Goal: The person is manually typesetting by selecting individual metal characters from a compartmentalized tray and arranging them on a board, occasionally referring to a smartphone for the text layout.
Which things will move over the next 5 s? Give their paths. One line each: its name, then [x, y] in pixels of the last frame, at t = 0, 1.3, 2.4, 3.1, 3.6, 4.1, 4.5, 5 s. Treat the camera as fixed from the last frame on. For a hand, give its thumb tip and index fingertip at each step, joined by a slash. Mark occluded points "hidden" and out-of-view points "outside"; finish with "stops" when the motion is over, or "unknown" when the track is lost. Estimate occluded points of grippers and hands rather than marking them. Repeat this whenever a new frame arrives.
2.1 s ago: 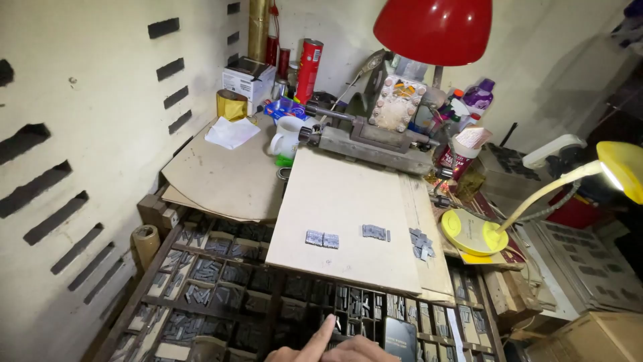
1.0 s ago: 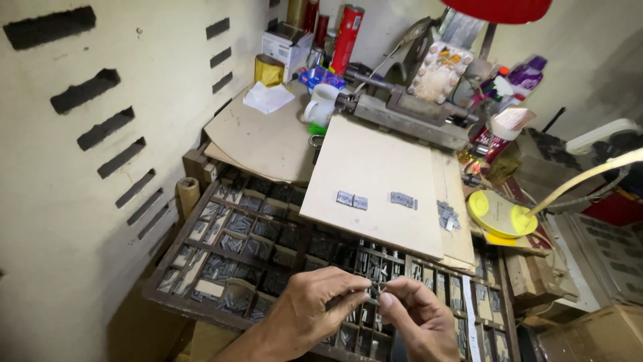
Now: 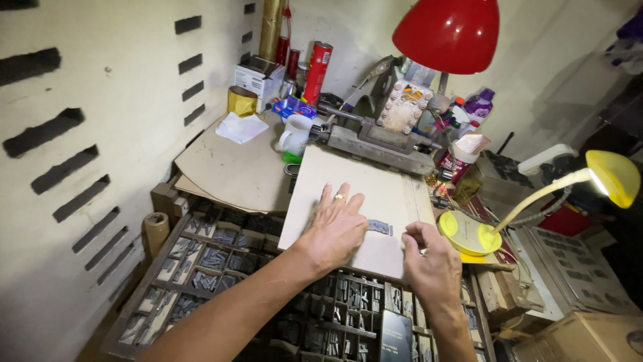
single row of metal type: [379, 227] [374, 223] [325, 211] [327, 211] [322, 211] [326, 216] stops
left hand: [348, 238]/[347, 250] [365, 228]/[373, 204] [319, 214]/[330, 196] [313, 211]/[325, 204] [313, 212]/[325, 197] [303, 200]/[320, 181] [176, 283]/[168, 261] [151, 314]/[155, 292]
right hand: [407, 240]/[406, 234] [380, 234]/[378, 194] [326, 218]/[326, 181] [417, 238]/[414, 242] [333, 209]/[334, 214] [368, 201]/[360, 196] [486, 340]/[481, 333] unknown

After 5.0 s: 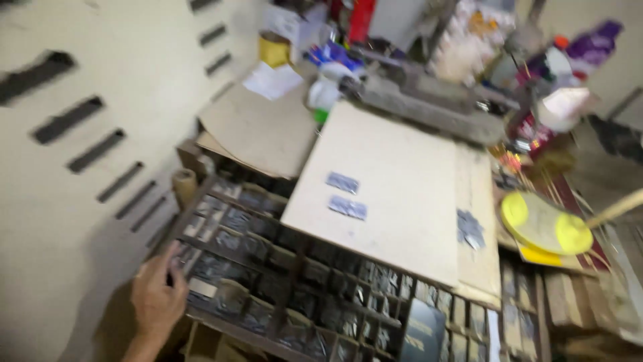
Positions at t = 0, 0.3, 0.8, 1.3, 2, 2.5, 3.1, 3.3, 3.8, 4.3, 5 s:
small bunch of metal type pieces: hidden hidden hidden hidden [253, 343] outside [279, 352] [276, 351] [274, 356] [277, 358] [277, 346]
left hand: [172, 262]/[176, 242] [166, 274]/[164, 241] [162, 275]/[163, 246] [161, 275]/[158, 248] [237, 350]/[236, 335] outside [282, 360]/[278, 343] [281, 361]/[276, 341] outside/[277, 340] outside/[278, 343] outside/[280, 349]

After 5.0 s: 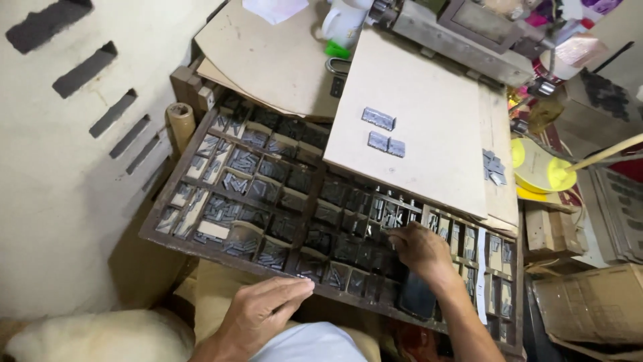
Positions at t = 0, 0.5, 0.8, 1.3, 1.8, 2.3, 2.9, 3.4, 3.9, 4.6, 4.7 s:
small bunch of metal type pieces: [306, 281] [311, 281] [307, 281] [306, 276] [337, 293] [350, 295] [339, 291] [318, 292] [272, 278] [227, 259] [229, 256]
left hand: [307, 301]/[311, 283] [315, 300]/[319, 283] [308, 302]/[314, 284] [307, 293]/[312, 275] [335, 297]/[340, 286] [340, 306]/[343, 286] [337, 299]/[336, 274] [317, 296]/[322, 292] [275, 280]/[276, 270] [231, 258]/[231, 246] [233, 257]/[233, 244]
right hand: [393, 237]/[392, 234] [400, 253]/[382, 232] [394, 251]/[381, 241] [392, 242]/[388, 238] [385, 287]/[379, 278] [364, 292]/[355, 291] [359, 293]/[341, 288] [354, 273]/[347, 277] [319, 226]/[315, 224] [235, 130]/[243, 132] [238, 134]/[241, 134]

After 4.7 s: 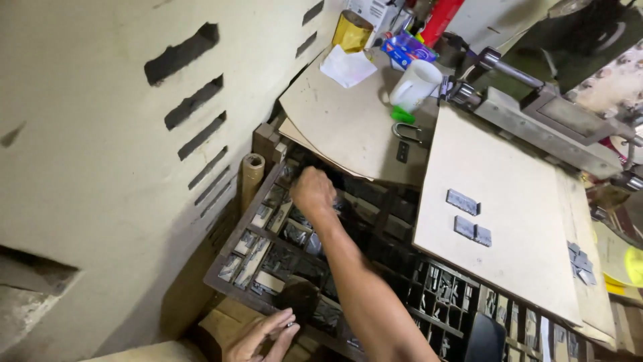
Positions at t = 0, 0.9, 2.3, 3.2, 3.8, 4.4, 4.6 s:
black smartphone: [486, 340] [486, 340] [486, 340] [485, 351] [468, 345] [448, 340] [446, 343]
small bunch of metal type pieces: [291, 323] outside [374, 315] [382, 312] stops
left hand: [295, 325]/[296, 310] outside/[388, 351] [372, 322]/[376, 313] [378, 318]/[383, 311] stops
right hand: [302, 190]/[303, 188] [400, 343]/[393, 332] [414, 361]/[407, 351] [462, 359]/[509, 349] [449, 355]/[501, 342] [445, 354]/[488, 336] outside/[494, 348]

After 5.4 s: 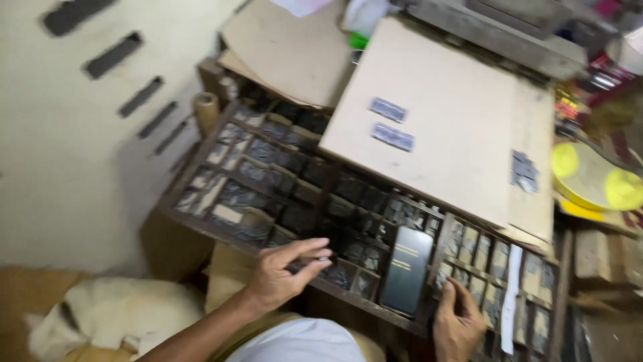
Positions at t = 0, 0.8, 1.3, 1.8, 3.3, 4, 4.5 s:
black smartphone: [406, 270] [406, 270] [406, 270] [406, 270] [399, 264] [437, 272] [433, 266]
small bunch of metal type pieces: [323, 258] [289, 230] [300, 229] [308, 240] [284, 228] [285, 228] [310, 253]
left hand: [328, 263]/[327, 241] [290, 235]/[290, 226] [299, 235]/[300, 227] [309, 248]/[306, 228] [288, 232]/[285, 218] [287, 234]/[285, 219] [311, 255]/[313, 251]
right hand: [450, 284]/[449, 279] [449, 289]/[450, 282] [452, 288]/[453, 281] [453, 289]/[453, 282] [377, 276]/[432, 253] [411, 282]/[476, 270] [415, 259]/[407, 242]

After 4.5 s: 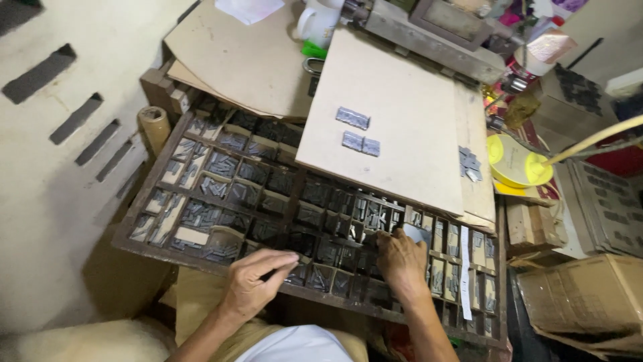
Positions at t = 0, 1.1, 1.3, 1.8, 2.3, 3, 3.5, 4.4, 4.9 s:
small bunch of metal type pieces: [294, 261] [307, 287] [314, 292] [321, 287] [253, 297] [214, 302] [225, 307] [262, 295] [271, 297]
left hand: [295, 263]/[298, 259] [310, 292]/[309, 281] [319, 295]/[315, 279] [317, 295]/[314, 276] [247, 309]/[255, 296] [216, 309]/[217, 303] [228, 314]/[227, 303] [270, 300]/[262, 282] [278, 302]/[269, 282]
right hand: [389, 251]/[379, 236] [352, 269]/[351, 261] [352, 281]/[348, 269] [345, 280]/[339, 283] [266, 277]/[260, 270] [231, 248]/[225, 249] [237, 236]/[212, 245] [301, 275]/[297, 270] [301, 277]/[297, 271]

